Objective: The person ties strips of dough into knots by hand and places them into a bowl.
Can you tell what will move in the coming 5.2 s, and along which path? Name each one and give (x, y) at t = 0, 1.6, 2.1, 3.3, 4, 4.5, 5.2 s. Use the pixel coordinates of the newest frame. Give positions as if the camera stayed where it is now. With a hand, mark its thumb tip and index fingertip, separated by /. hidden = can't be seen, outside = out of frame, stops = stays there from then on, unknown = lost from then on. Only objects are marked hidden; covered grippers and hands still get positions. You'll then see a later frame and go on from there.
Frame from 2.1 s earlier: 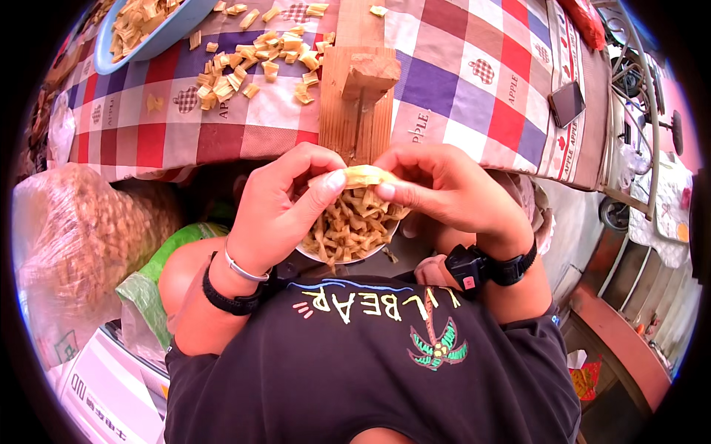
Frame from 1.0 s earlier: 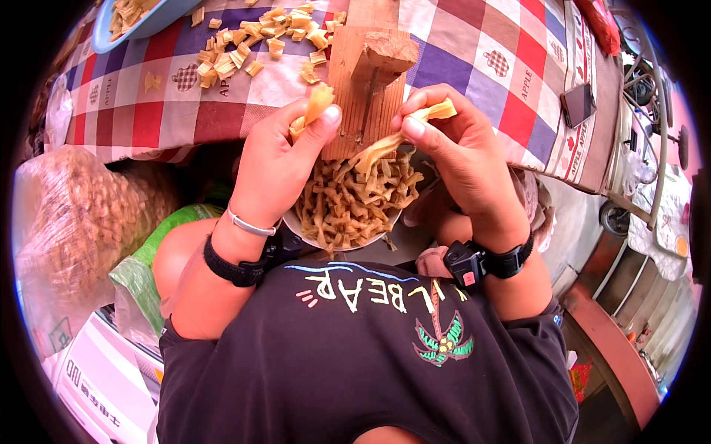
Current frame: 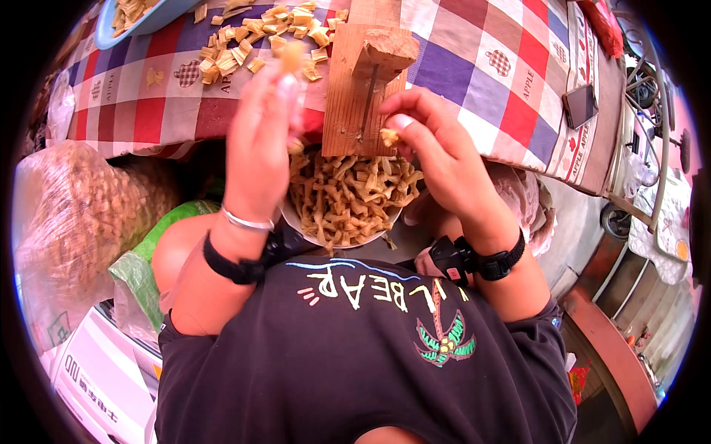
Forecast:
pale yellow knotted dough strip: (390, 137) (382, 135) (381, 119) (406, 123) (379, 106) (421, 118) (421, 110)
left hand: (289, 87)/(297, 70) (359, 138)/(354, 122) (345, 128)/(337, 128) (329, 113)/(342, 85) (333, 109)/(327, 102) (330, 117)/(340, 84) (328, 105)/(330, 97)
right hand: (386, 125)/(381, 113) (387, 152)/(385, 151) (406, 111)/(417, 108) (383, 120)/(393, 117) (392, 100)/(392, 98) (380, 119)/(387, 112) (395, 113)/(403, 102)

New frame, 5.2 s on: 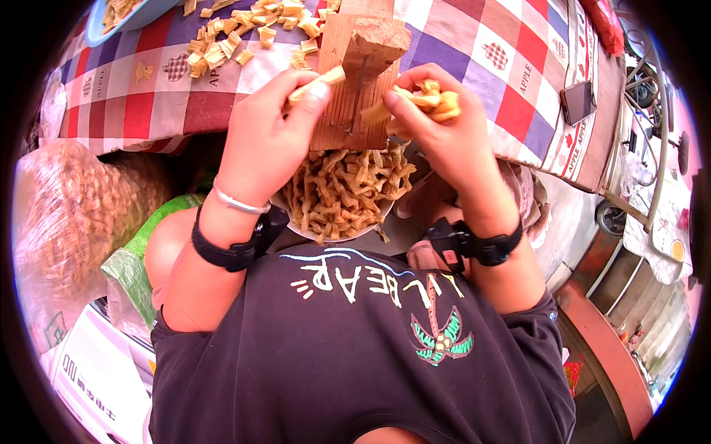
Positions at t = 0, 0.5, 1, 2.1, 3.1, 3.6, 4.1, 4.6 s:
pale yellow knotted dough strip: (413, 102) (366, 106) (366, 118) (368, 103) (378, 100) (388, 190) hidden hidden
left hand: (316, 97)/(319, 88) (359, 152)/(359, 132) (348, 116)/(345, 112) (336, 112)/(332, 107) (331, 98)/(326, 90) (291, 180)/(290, 164) (295, 181)/(291, 161) (291, 201)/(288, 184)
right hand: (386, 105)/(395, 93) (369, 149)/(360, 129) (375, 127)/(382, 130) (386, 99)/(387, 89) (376, 95)/(386, 88) (367, 213)/(373, 194) (346, 207)/(345, 203) (304, 207)/(297, 196)

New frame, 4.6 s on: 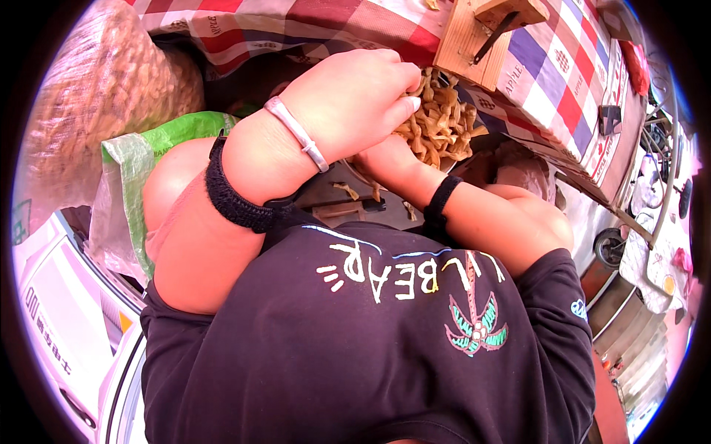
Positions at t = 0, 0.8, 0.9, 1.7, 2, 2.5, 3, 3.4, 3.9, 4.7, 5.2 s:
pale yellow knotted dough strip: hidden hidden hidden (531, 88) (499, 72) (486, 45) (523, 73) (489, 115) (486, 70) (467, 55) (502, 53)
left hand: (408, 103)/(408, 87) (404, 59)/(400, 47) (398, 47)/(394, 36) (486, 73)/(481, 94) (468, 65)/(453, 65) (454, 29)/(442, 28) (472, 30)/(468, 22) (502, 122)/(501, 93) (486, 60)/(477, 58) (453, 38)/(448, 29) (489, 47)/(475, 37)
right hand: (355, 154)/(349, 142) (415, 125)/(411, 120) (399, 129)/(393, 123) (533, 84)/(520, 68) (521, 78)/(516, 74) (506, 55)/(509, 54) (517, 67)/(507, 68) (475, 129)/(486, 130) (501, 86)/(493, 94) (488, 58)/(487, 63) (511, 60)/(503, 76)

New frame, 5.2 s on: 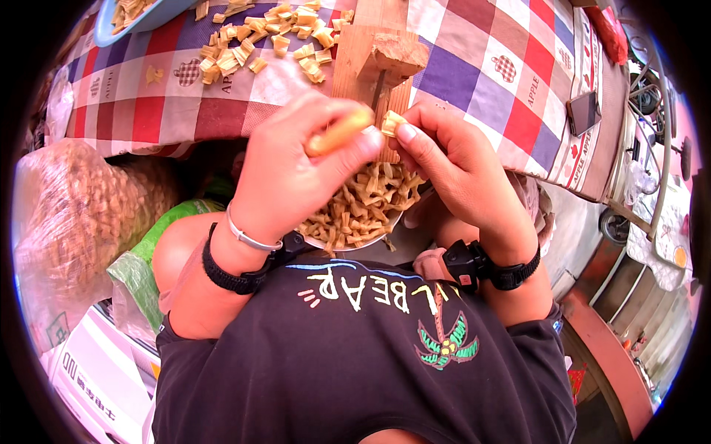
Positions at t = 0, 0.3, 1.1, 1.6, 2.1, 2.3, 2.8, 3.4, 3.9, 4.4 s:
pale yellow knotted dough strip: (387, 124) (410, 109) (374, 145) (392, 116) (425, 124) (400, 131) (421, 122) (395, 109) (413, 139) (423, 110)
left hand: (361, 131)/(350, 117) (311, 83)/(312, 72) (318, 107)/(321, 58) (359, 121)/(356, 111) (380, 163)/(379, 147) (360, 144)/(356, 147) (329, 115)/(338, 84) (344, 117)/(331, 109) (369, 152)/(365, 126) (338, 113)/(339, 96)
right hand: (397, 130)/(396, 147) (400, 123)/(407, 134) (384, 170)/(371, 185) (392, 121)/(389, 125) (405, 129)/(396, 131) (416, 111)/(418, 111) (386, 120)/(396, 123) (386, 114)/(395, 107) (382, 157)/(392, 142) (392, 121)/(399, 112)

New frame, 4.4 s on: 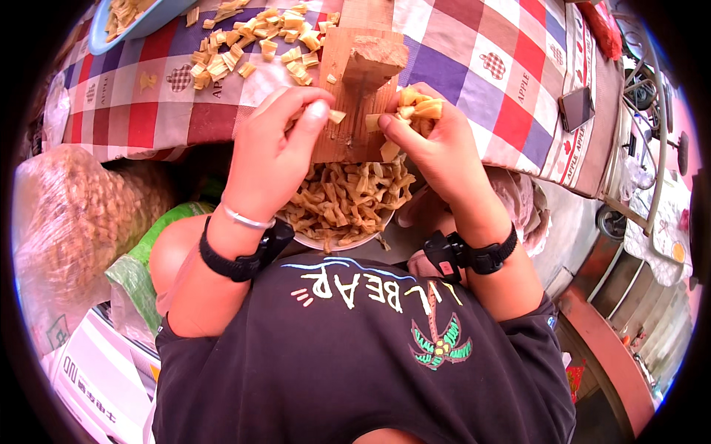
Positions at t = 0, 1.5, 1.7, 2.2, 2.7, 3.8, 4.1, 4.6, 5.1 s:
pale yellow knotted dough strip: hidden (384, 147) (373, 120) (393, 133) (374, 111) (406, 141) (379, 116) (350, 127) (339, 112)
left hand: (324, 114)/(325, 97) (357, 156)/(353, 120) (337, 128)/(328, 119) (356, 155)/(373, 101) (346, 119)/(325, 119) (364, 172)/(379, 175) (336, 131)/(333, 126) (353, 127)/(346, 114) (344, 119)/(338, 115)
right hand: (378, 121)/(385, 112) (380, 144)/(381, 131) (395, 115)/(398, 112) (362, 142)/(370, 133) (369, 106)/(387, 97) (379, 159)/(383, 147) (394, 119)/(395, 111) (368, 170)/(366, 168) (375, 116)/(378, 124)

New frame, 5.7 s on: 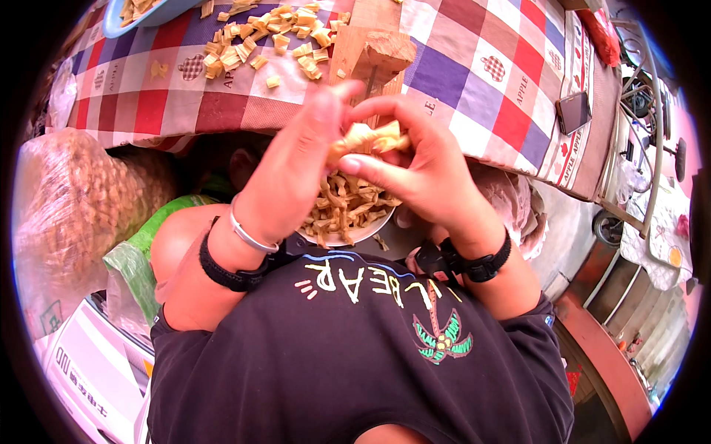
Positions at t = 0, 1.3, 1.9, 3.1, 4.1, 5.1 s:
pale yellow knotted dough strip: hidden (339, 135) (387, 137) (383, 114) (381, 110) (408, 116)
left hand: (305, 87)/(354, 90) (337, 118)/(337, 113) (358, 141)/(352, 164) (361, 150)/(360, 131) (355, 112)/(353, 102) (370, 150)/(374, 155)
right hand: (348, 161)/(363, 129) (346, 172)/(361, 146) (403, 120)/(405, 119) (374, 136)/(356, 133) (381, 124)/(382, 122) (408, 115)/(403, 108)

